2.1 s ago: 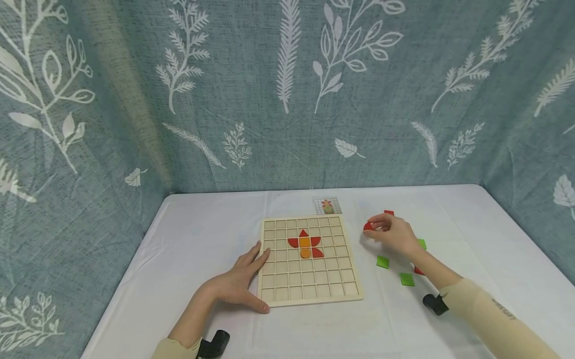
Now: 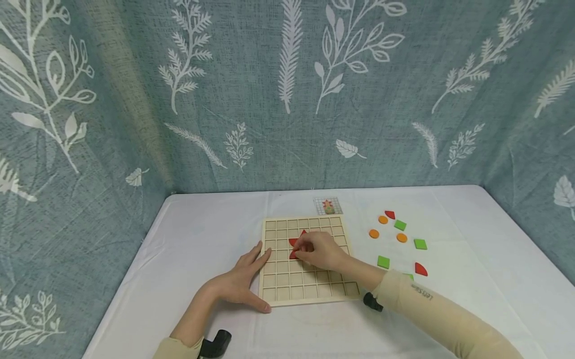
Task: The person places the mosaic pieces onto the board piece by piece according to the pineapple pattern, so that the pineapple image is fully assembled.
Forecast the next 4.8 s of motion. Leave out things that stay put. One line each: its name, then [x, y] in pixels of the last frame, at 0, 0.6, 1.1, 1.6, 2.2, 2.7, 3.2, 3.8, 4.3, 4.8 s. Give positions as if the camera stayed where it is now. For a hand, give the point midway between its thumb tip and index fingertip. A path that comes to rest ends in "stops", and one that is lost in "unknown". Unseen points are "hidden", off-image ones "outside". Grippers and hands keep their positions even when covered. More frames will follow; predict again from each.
orange round tile: [374, 234] [374, 234] [374, 234] [374, 234] [374, 233] [374, 233] [373, 233] [339, 251] [323, 263] [322, 264]
right hand: [284, 251] [287, 248] [318, 237] [350, 232] [359, 231] [359, 231] [357, 232] [326, 249] [310, 260] [308, 260]

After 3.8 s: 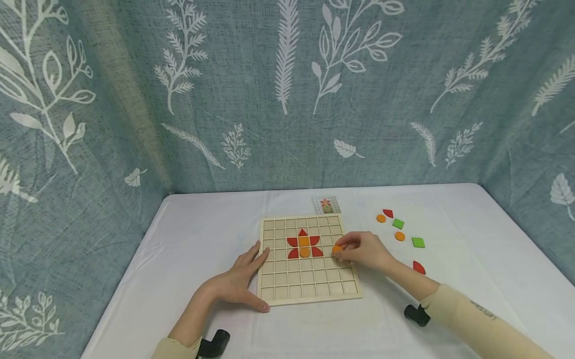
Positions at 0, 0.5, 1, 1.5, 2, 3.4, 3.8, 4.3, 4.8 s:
orange round tile: [337, 250] [321, 262] stops
green square tile: [381, 261] [381, 261] [381, 261] [381, 261] hidden [363, 255] [336, 258] [308, 262] [306, 264]
right hand: [324, 248] [308, 260] [305, 260] [310, 258] [345, 254] [350, 255] [325, 259] [299, 261] [295, 262]

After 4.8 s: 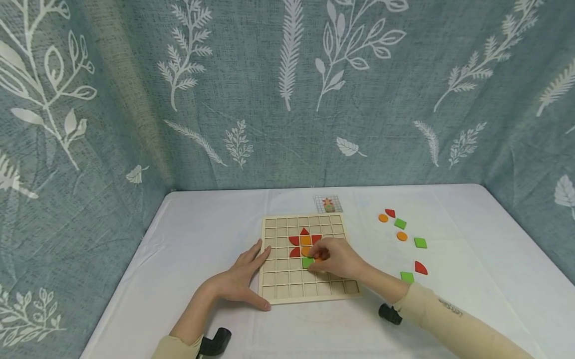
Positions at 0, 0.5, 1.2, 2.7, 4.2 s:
orange round tile: [402, 236] [402, 236] hidden [391, 231] [313, 256]
right hand: [298, 261] [298, 258] [346, 232] [375, 232] [300, 255]

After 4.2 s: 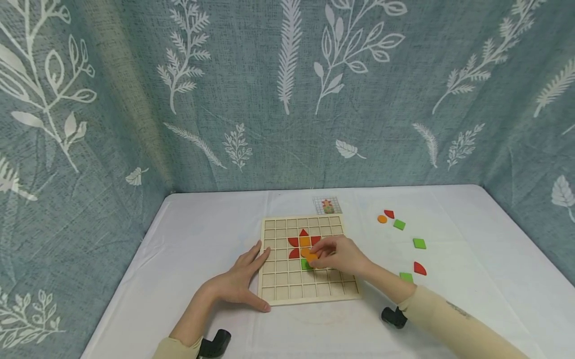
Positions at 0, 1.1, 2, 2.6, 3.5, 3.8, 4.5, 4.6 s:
orange round tile: [312, 258] [294, 264] stops
green square tile: [399, 224] [399, 224] [399, 224] [399, 224] [399, 225] [399, 224] [356, 239] [350, 244]
right hand: [299, 257] [285, 259] [357, 225] [382, 219] [387, 225] [386, 225] [346, 238] [340, 243]

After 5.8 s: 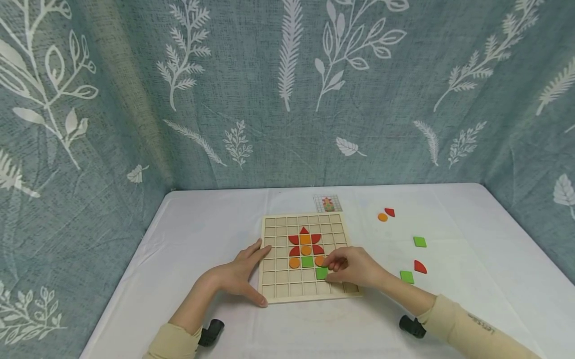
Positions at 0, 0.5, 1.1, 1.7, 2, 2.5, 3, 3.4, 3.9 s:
right hand: [313, 270] [313, 269] [344, 266] [385, 267] [398, 263] [393, 241] [378, 220] [371, 217] [368, 217]

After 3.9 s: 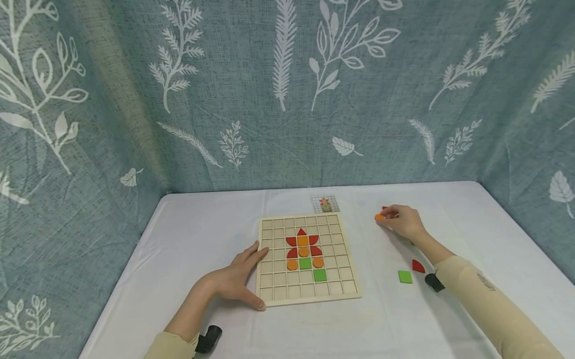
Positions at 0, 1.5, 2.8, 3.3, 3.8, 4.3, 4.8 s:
orange round tile: [380, 217] [317, 264] [307, 276] stops
right hand: [365, 217] [305, 261] [307, 265] [335, 253] [366, 243] [400, 234] [404, 238]

